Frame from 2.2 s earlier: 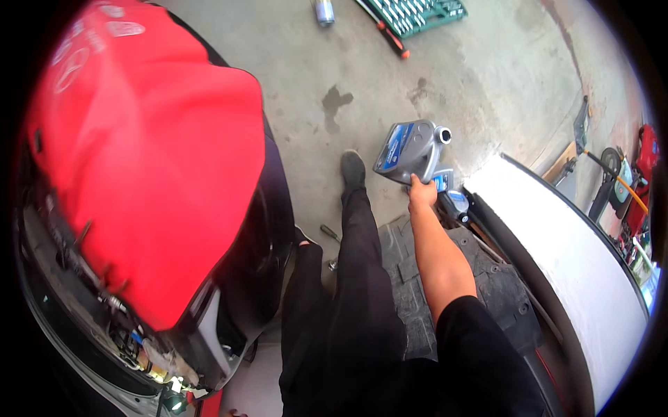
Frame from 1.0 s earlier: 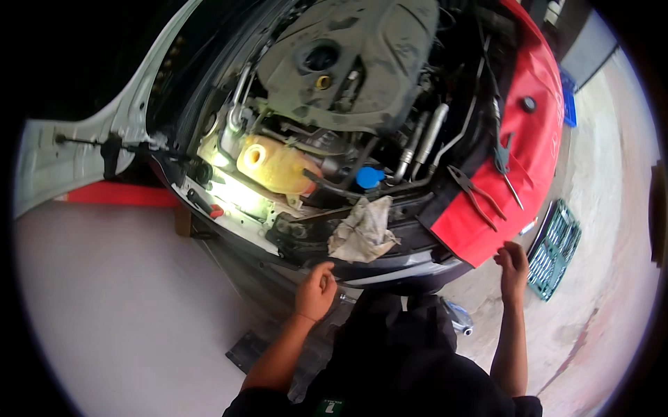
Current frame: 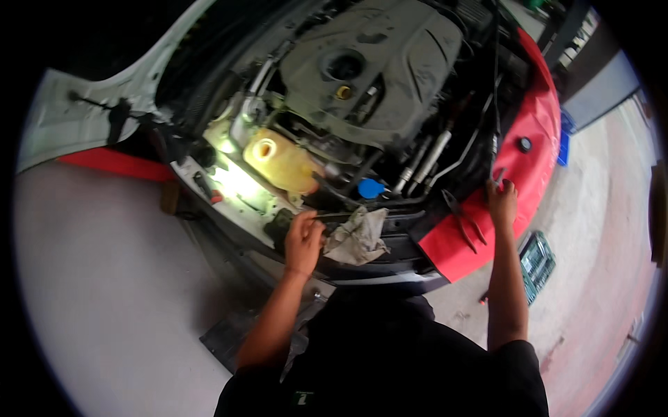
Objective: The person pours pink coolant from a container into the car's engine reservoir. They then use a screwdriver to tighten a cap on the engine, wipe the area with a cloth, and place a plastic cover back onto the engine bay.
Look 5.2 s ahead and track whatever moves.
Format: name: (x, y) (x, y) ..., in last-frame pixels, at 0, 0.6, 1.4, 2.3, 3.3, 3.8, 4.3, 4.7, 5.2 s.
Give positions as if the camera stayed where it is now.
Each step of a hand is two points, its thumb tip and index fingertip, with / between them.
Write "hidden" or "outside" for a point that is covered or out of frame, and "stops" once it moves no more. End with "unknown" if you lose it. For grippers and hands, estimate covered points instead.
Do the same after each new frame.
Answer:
green air blow gun with metal nozzle: (496, 182) (470, 145) (367, 119) (375, 123) (368, 123) (368, 122) (361, 120) stops
black rubber coolant hose: (334, 194) (340, 180) (369, 179) (373, 185) (365, 192) (365, 188) (371, 185) stops
left hand: (317, 223)/(314, 214) (364, 188)/(370, 195) (382, 184)/(382, 197) (385, 183)/(383, 199) (380, 187)/(376, 201) (379, 183)/(378, 197) (384, 177)/(381, 203) (383, 175)/(378, 199) (382, 176)/(378, 198)
right hand: (489, 183)/(503, 181) (490, 127)/(476, 126) (378, 86)/(373, 94) (378, 88)/(382, 106) (370, 88)/(373, 105) (369, 87)/(374, 102) (362, 85)/(367, 101) stops

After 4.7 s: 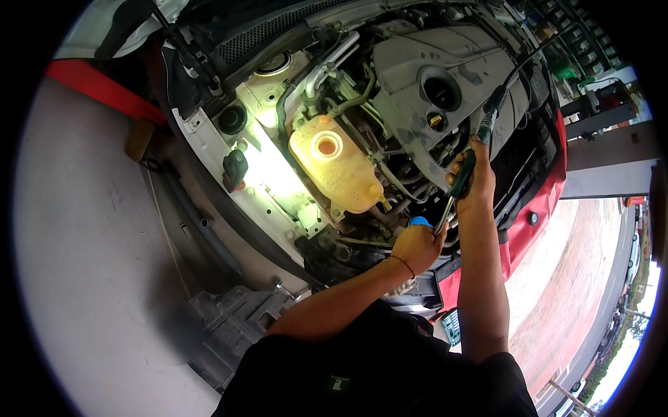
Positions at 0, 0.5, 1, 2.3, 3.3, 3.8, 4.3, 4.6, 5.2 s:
green air blow gun with metal nozzle: (463, 174) (463, 175) (464, 174) (463, 173) (463, 173) (463, 173) (466, 168) (501, 182) (498, 261)
black rubber coolant hose: (435, 234) (435, 234) (436, 232) (435, 231) (436, 231) (436, 232) (436, 229) (429, 229) (394, 223)
left hand: (447, 225)/(429, 242) (446, 226)/(429, 241) (447, 225)/(430, 240) (445, 225)/(429, 240) (446, 224)/(429, 239) (447, 225)/(429, 240) (448, 225)/(430, 241) (441, 226)/(427, 239) (388, 228)/(381, 215)
right hand: (475, 137)/(467, 150) (475, 136)/(468, 154) (476, 139)/(466, 146) (476, 136)/(468, 153) (475, 135)/(468, 153) (476, 135)/(468, 152) (478, 133)/(467, 144) (508, 150)/(496, 159) (499, 250)/(498, 258)

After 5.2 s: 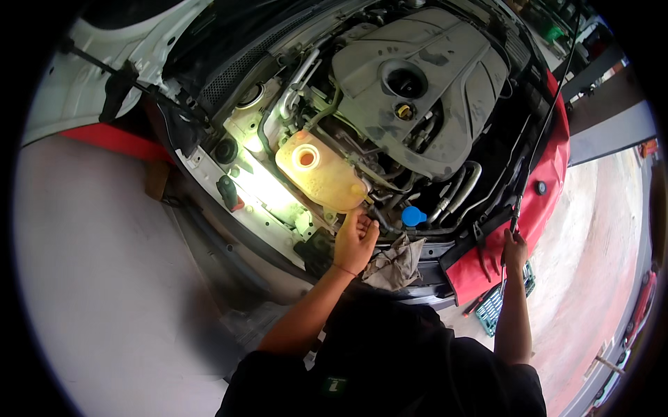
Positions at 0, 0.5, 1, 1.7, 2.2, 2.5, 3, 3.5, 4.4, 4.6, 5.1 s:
green air blow gun with metal nozzle: (510, 240) (510, 227) (514, 222) (513, 229) stops
left hand: (376, 223)/(369, 212) (335, 236)/(336, 223) (329, 237)/(333, 226) (323, 235)/(326, 227) (322, 233)/(323, 228) (324, 234)/(324, 230) (323, 233)/(325, 230) (325, 233)/(323, 231) (320, 236)/(320, 221) (295, 237)/(295, 228) (297, 236)/(296, 230)
right hand: (508, 228)/(510, 236) (503, 225)/(513, 225) (506, 220)/(518, 221) (470, 254)/(471, 249) (448, 259)/(450, 255) (450, 258)/(452, 255) (450, 259)/(452, 255) (450, 258)/(453, 255) (455, 256)/(460, 253) stops

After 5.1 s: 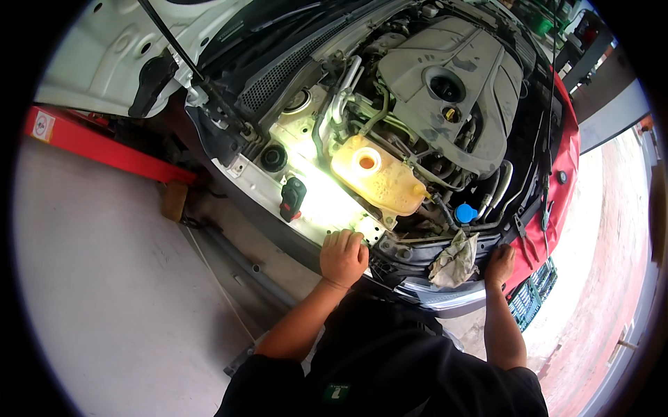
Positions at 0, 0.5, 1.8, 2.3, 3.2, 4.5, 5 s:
left hand: (359, 243)/(360, 237) (354, 256)/(359, 246) (360, 263)/(354, 260) (252, 216)/(253, 213) (251, 180)/(256, 181) unknown
right hand: (500, 250)/(503, 247) (502, 261)/(506, 258) (499, 255)/(502, 252) (501, 253)/(504, 250) (502, 247)/(506, 246) (452, 383)/(449, 384) (454, 389)/(452, 389)

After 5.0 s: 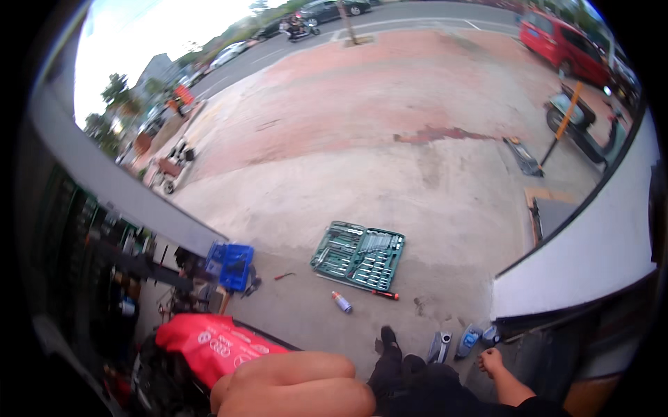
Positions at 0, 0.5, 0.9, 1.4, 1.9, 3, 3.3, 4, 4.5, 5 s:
left hand: outside (427, 162)/(418, 154) (293, 133)/(305, 92) (384, 399)/(383, 401) (459, 347)/(463, 343) (381, 408)/(384, 407) (347, 366)/(347, 366) (389, 400)/(389, 402) (477, 363)/(483, 360) outside
right hand: (483, 357)/(484, 357) (457, 406)/(458, 406) (484, 301)/(483, 303) (419, 234)/(420, 236) (356, 268)/(358, 270) (422, 278)/(424, 280) (437, 272)/(439, 276) (265, 312)/(250, 327) (260, 411)/(250, 414) (304, 384)/(303, 383)

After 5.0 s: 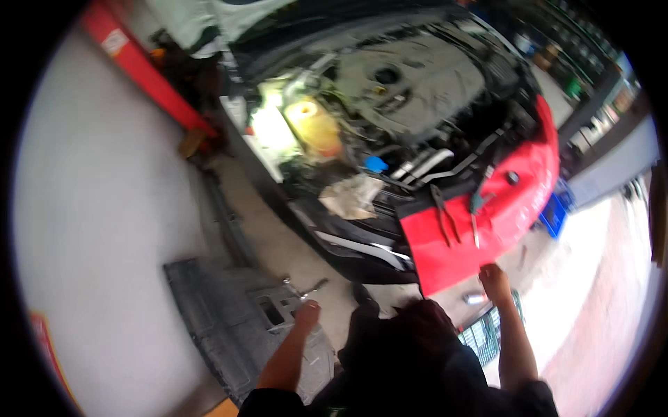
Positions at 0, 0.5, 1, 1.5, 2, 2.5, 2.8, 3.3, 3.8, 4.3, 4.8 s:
green air blow gun with metal nozzle: (478, 201) (479, 205) (478, 170) (382, 106) (362, 81) (371, 97) stops
black rubber coolant hose: hidden (358, 161) (358, 161) (363, 148) (368, 161) (376, 158) stops
left hand: (319, 309)/(318, 305) (297, 332)/(298, 327) (341, 185)/(339, 178) (364, 148)/(361, 151) (377, 154)/(372, 163) (380, 143)/(372, 169) stops
right hand: (487, 274)/(487, 270) (480, 187)/(488, 195) (493, 163)/(493, 160) (428, 103)/(423, 111) (396, 71)/(396, 80) (401, 86)/(402, 95) stops

